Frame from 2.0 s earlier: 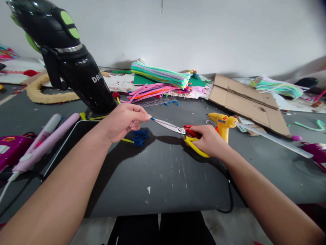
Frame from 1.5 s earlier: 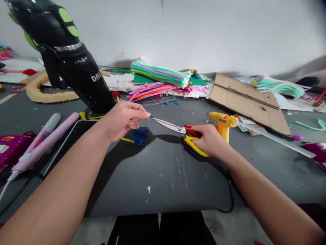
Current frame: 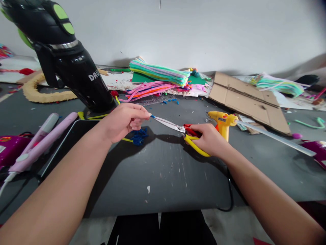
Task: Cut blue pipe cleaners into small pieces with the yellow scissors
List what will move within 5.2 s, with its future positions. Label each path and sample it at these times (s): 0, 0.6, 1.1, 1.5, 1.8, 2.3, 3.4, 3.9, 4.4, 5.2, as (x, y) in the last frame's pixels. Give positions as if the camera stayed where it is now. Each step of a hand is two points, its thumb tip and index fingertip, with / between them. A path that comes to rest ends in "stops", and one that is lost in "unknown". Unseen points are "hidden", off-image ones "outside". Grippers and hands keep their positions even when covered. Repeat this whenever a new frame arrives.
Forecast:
scissors with yellow and red handles: (183, 130) (184, 130) (183, 132) (183, 130) (182, 127) (178, 125) (192, 109) (191, 111) (186, 114) (187, 113)
short blue pipe cleaner piece: (152, 116) (153, 117) (150, 112) (148, 107) (148, 106) (144, 102) (178, 129) (179, 130) (179, 133) (177, 133)
left hand: (151, 117)/(145, 119) (151, 118)/(145, 120) (148, 114)/(143, 116) (146, 109)/(140, 114) (147, 107)/(144, 112) (143, 103)/(141, 108) (178, 127)/(172, 138) (180, 132)/(175, 143) (180, 134)/(182, 128) (176, 130)/(173, 130)
right hand: (189, 139)/(197, 139) (190, 139)/(198, 140) (189, 140)/(197, 140) (192, 138)/(196, 138) (188, 137)/(189, 130) (189, 140)/(188, 129) (182, 129)/(188, 127) (182, 129)/(186, 124) (179, 134)/(184, 129) (180, 132)/(184, 129)

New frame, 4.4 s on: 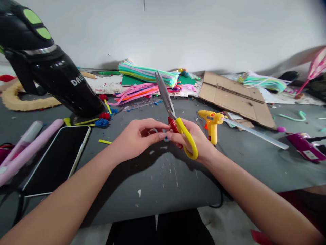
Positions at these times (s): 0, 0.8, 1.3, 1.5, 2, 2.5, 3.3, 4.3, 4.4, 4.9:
scissors with yellow and red handles: (173, 116) (174, 114) (172, 116) (172, 116) (171, 117) (174, 120) (168, 129) (168, 128) (168, 128) (172, 127)
short blue pipe cleaner piece: (167, 134) (165, 135) (164, 135) (163, 135) (163, 134) (144, 118) (133, 111) (134, 110) (134, 110) (130, 133)
left hand: (167, 135)/(170, 129) (163, 132)/(161, 132) (164, 136)/(164, 135) (161, 133)/(160, 136) (163, 133)/(160, 138) (144, 118)/(142, 121) (130, 110)/(130, 114) (130, 109)/(130, 113) (130, 109)/(130, 113) (129, 131)/(126, 134)
right hand: (166, 136)/(172, 130) (167, 134)/(172, 130) (166, 136)/(172, 130) (165, 138)/(172, 130) (164, 140)/(172, 127) (169, 137)/(179, 129) (170, 142)/(176, 137) (173, 140)/(176, 137) (172, 140)/(176, 137) (171, 139)/(179, 134)

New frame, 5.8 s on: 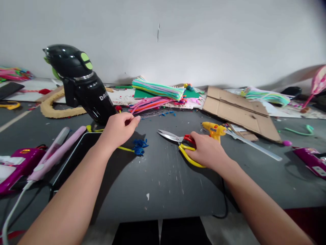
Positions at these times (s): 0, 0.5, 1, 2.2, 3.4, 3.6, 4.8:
scissors with yellow and red handles: (180, 140) (178, 141) (176, 143) (179, 130) (176, 131) (176, 131) (190, 120)
short blue pipe cleaner piece: hidden hidden hidden (150, 114) (154, 117) (154, 118) (177, 134)
left hand: (140, 119)/(135, 128) (157, 116)/(160, 116) (164, 115)/(165, 115) (150, 117)/(148, 114) (156, 119)/(152, 123) (157, 121)/(153, 122) (171, 135)/(173, 127)
right hand: (186, 148)/(192, 144) (185, 149)/(189, 144) (185, 153)/(187, 148) (179, 142)/(187, 140) (174, 144)/(181, 140) (174, 143)/(181, 140) (180, 132)/(186, 132)

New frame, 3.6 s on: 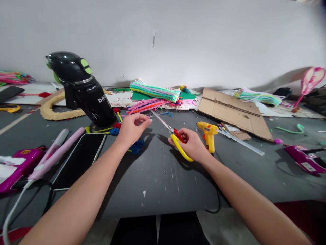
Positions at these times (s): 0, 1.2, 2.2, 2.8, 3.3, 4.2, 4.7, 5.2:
scissors with yellow and red handles: (171, 131) (184, 120) (182, 120) (180, 121) (183, 119) (182, 120) (178, 126) (171, 135)
short blue pipe cleaner piece: (150, 119) (172, 134) (171, 134) (169, 134) (171, 136) (169, 134) (157, 126) (145, 121)
left hand: (153, 121)/(150, 123) (166, 135)/(168, 127) (169, 133)/(168, 136) (172, 136)/(168, 140) (171, 136)/(168, 141) (170, 134)/(166, 139) (158, 126)/(155, 129) (143, 121)/(142, 124)
right hand: (169, 142)/(176, 139) (174, 131)/(181, 132) (172, 133)/(179, 131) (171, 136)/(178, 132) (173, 134)/(181, 130) (172, 135)/(180, 132) (172, 139)/(181, 136) (171, 146)/(177, 144)

